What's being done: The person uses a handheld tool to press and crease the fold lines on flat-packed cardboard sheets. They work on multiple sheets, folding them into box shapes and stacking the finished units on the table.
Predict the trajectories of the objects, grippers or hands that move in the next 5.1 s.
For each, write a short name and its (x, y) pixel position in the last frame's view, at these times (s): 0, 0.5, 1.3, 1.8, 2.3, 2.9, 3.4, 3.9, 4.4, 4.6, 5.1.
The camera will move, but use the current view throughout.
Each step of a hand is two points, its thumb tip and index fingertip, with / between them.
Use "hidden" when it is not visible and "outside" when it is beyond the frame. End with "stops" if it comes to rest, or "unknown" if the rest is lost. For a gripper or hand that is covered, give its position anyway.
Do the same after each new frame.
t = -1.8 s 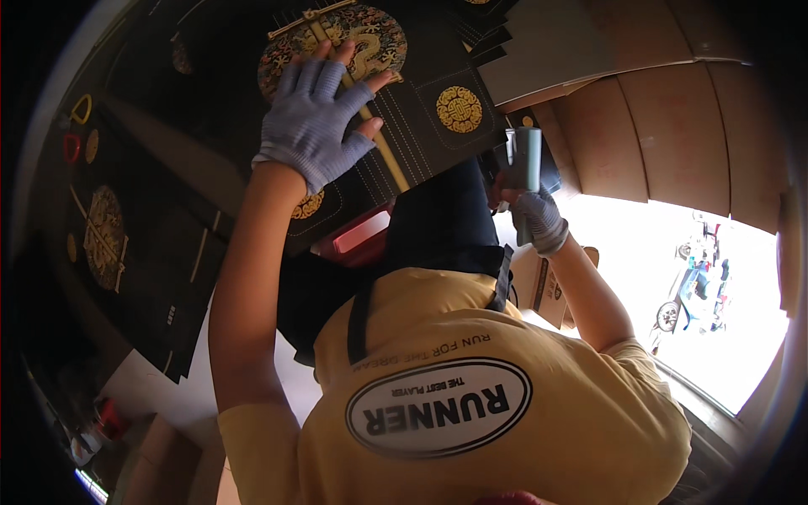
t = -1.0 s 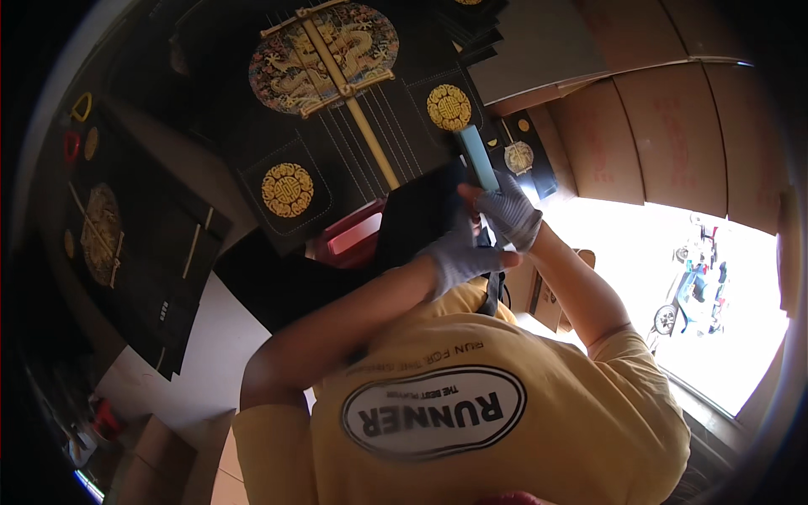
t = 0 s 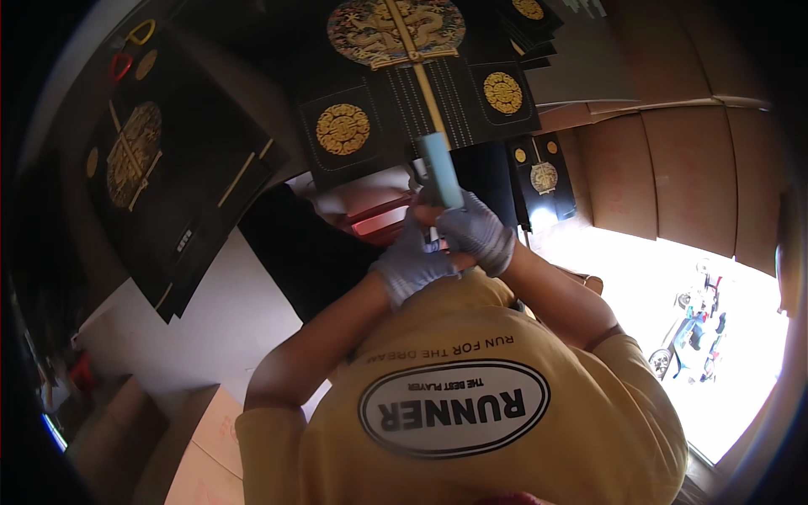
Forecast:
light blue plier stapler: (442, 187) (386, 193) (508, 219) (566, 169) (503, 162) (481, 154) (493, 142) (370, 204) (413, 184) (371, 214) (393, 206)
black cardboard sheet with gold dragon: (404, 53) (404, 53) (404, 45) (366, 55) (342, 65) (327, 69) (327, 69) (327, 69) (317, 54) (324, 31) (318, 28)
left hand: (472, 259)/(454, 206) (421, 264)/(398, 235) (368, 112)/(367, 72) (401, 68)/(409, 30) (378, 37)/(356, 6) (486, 243)/(470, 201) (522, 220)/(491, 184) (426, 277)/(382, 218) (273, 195)/(241, 166) (312, 190)/(277, 153) (307, 198)/(291, 163)
right hand: (418, 213)/(413, 206) (361, 214)/(370, 233) (495, 228)/(477, 206) (548, 173)/(535, 146) (483, 180)/(479, 166) (460, 171)/(461, 170) (472, 157)/(476, 171) (352, 243)/(349, 235) (392, 211)/(389, 202) (350, 247)/(351, 235) (375, 242)/(375, 228)

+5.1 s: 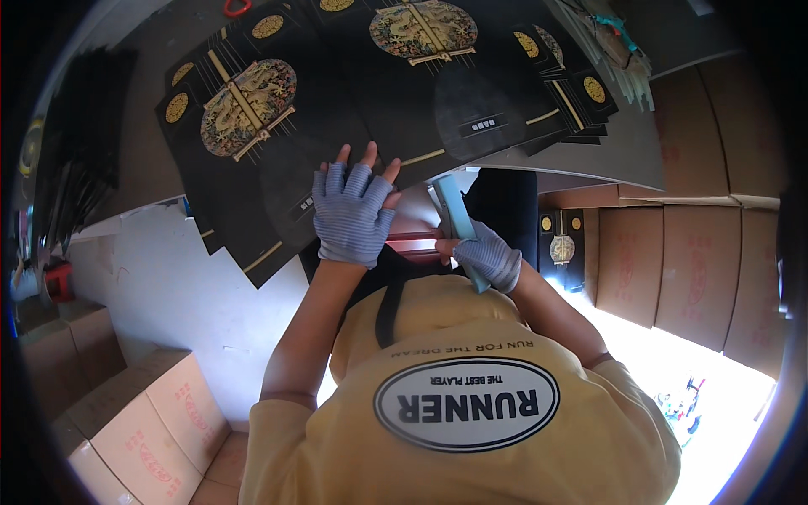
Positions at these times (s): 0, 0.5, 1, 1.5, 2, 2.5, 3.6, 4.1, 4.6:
light blue plier stapler: (457, 225) (445, 212) (437, 207) (422, 196) (459, 213) (434, 235) (450, 279) (570, 232) (549, 206)
black cardboard sheet with gold dragon: (439, 66) (436, 70) (438, 82) (438, 82) (437, 78) (259, 127) (170, 124) stops
black cardboard sheet with gold dragon: (535, 44) (535, 44) (535, 44) (535, 44) (535, 44) (535, 44) (440, 25) (470, 106) (473, 103)
left hand: (397, 194)/(395, 162) (392, 200)/(394, 168) (412, 237)/(394, 198) (456, 258)/(431, 227) (401, 182)/(410, 196) (233, 255)/(229, 258) (472, 34)/outside (494, 146)/(498, 101) (489, 149)/(494, 103)
right hand: (436, 248)/(435, 239) (423, 232)/(423, 222) (417, 225)/(414, 218) (403, 213)/(411, 216) (441, 227)/(429, 219) (425, 262)/(423, 236) (449, 305)/(442, 280) (553, 240)/(547, 222) (531, 216)/(534, 232)

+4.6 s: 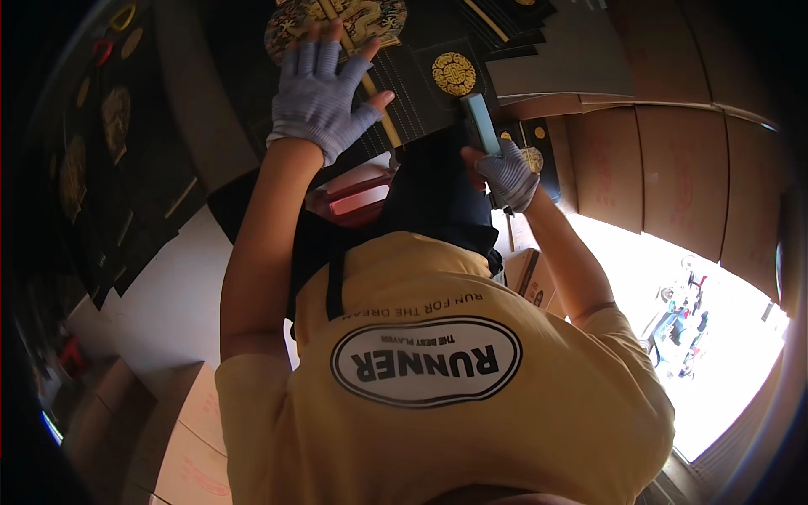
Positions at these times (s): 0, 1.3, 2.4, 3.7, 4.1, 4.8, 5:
light blue plier stapler: (485, 136) (483, 134) (411, 178) (378, 203) (398, 217) (376, 214) (311, 233)
black cardboard sheet with gold dragon: (347, 48) (294, 48) stops
left hand: (386, 93)/(377, 37) (516, 210)/(497, 195) (380, 228)/(353, 194) (378, 248)/(360, 228) (331, 260)/(318, 255) (299, 330)/(300, 320) (301, 348)/(300, 328)
right hand: (464, 152)/(473, 170) (458, 144)/(472, 172) (390, 206)/(386, 197) (377, 248)/(373, 206) (442, 233)/(426, 208) (496, 254)/(468, 205) (362, 227)/(328, 195)

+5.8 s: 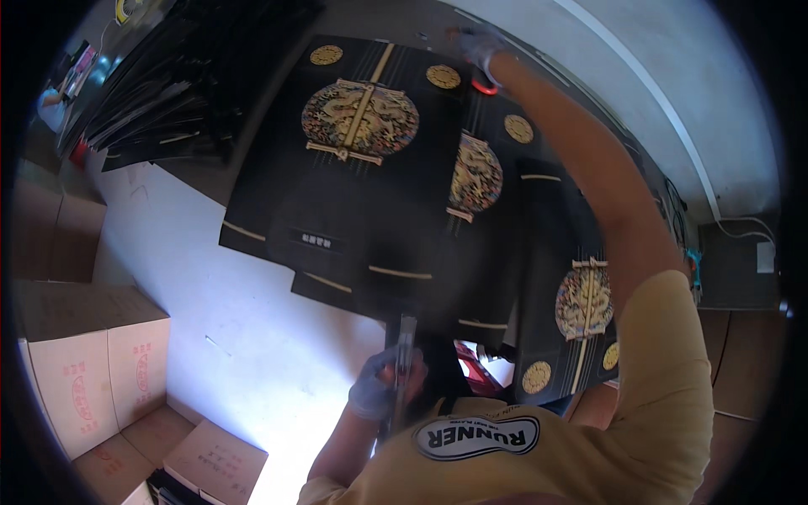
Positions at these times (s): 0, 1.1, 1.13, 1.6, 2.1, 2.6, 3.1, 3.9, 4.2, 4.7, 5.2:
light blue plier stapler: (403, 366) (410, 363) (411, 364) (328, 329) (480, 454) (515, 501) (478, 473) (558, 431) (559, 410) (543, 430) (546, 406)
left hand: (381, 371)/(417, 372) (392, 373)/(419, 374) (393, 374)/(420, 375) (305, 340)/(331, 308) (491, 446)/(493, 360) (519, 489)/(516, 426) (490, 464)/(492, 405) (525, 393)/(529, 387) (533, 456)/(520, 423) (523, 472)/(505, 432) (541, 445)/(531, 394)
right hand: (448, 39)/(448, 39) (450, 39)/(453, 34) (450, 40)/(452, 34) (457, 76)/(440, 57) (522, 492)/(539, 480) outside (515, 495)/(530, 496) (633, 419)/(634, 416) (604, 382)/(591, 380) (583, 390)/(569, 381) (519, 451)/(517, 396)

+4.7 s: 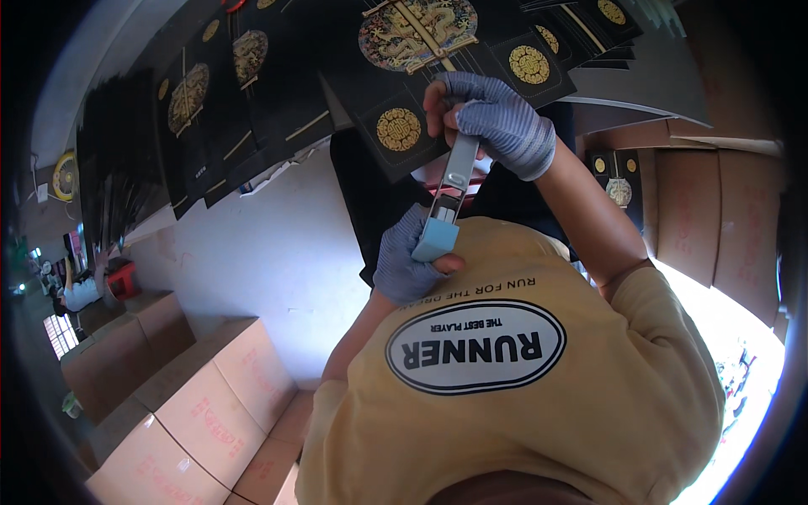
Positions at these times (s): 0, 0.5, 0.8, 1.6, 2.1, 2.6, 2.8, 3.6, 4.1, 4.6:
light blue plier stapler: (452, 192) (443, 160) (477, 170) (456, 175) (454, 183) (451, 186) (455, 199) (468, 204) (460, 209) (570, 183)
black cardboard sheet with gold dragon: (423, 44) (423, 44) (423, 44) (423, 44) (423, 44) (423, 44) (423, 44) (423, 44) (423, 44) (445, 71)
left hand: (460, 266)/(439, 221) (441, 212)/(420, 158) (451, 238)/(445, 186) (453, 457)/(472, 450) (473, 481)/(497, 469) outside/(408, 504) outside (481, 474)/(494, 474) (453, 431)/(459, 428) (441, 105)/(450, 63)
right hand: (443, 109)/(422, 111) (454, 238)/(427, 172) (466, 242)/(440, 202) (464, 248)/(424, 195) (457, 248)/(425, 197) (452, 244)/(422, 194) (457, 258)/(424, 207) (468, 270)/(431, 220) (478, 265)/(429, 219) (562, 233)/(530, 185)

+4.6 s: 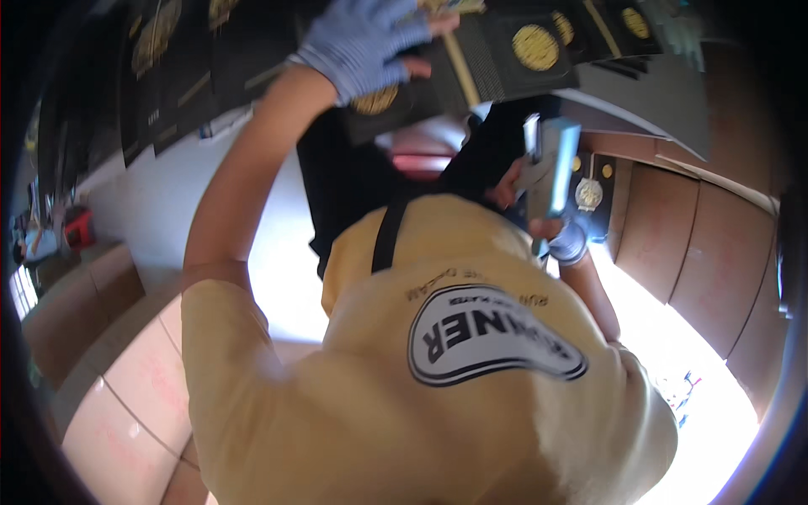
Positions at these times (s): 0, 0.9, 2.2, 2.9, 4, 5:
light blue plier stapler: (552, 177) (486, 163) (685, 114) (587, 178) (538, 188) (521, 186)
black cardboard sheet with gold dragon: (436, 32) (457, 15) (461, 111) (486, 65) (530, 62) (236, 33)
left hand: (423, 65)/(444, 23) (504, 49)/(507, 15) (495, 43)/(517, 20) outside outside (244, 29)/outside
right hand: (533, 228)/(506, 170) (477, 201)/(465, 172) (684, 113)/(667, 87) (561, 192)/(553, 173) (514, 216)/(510, 207) (500, 209)/(504, 188)

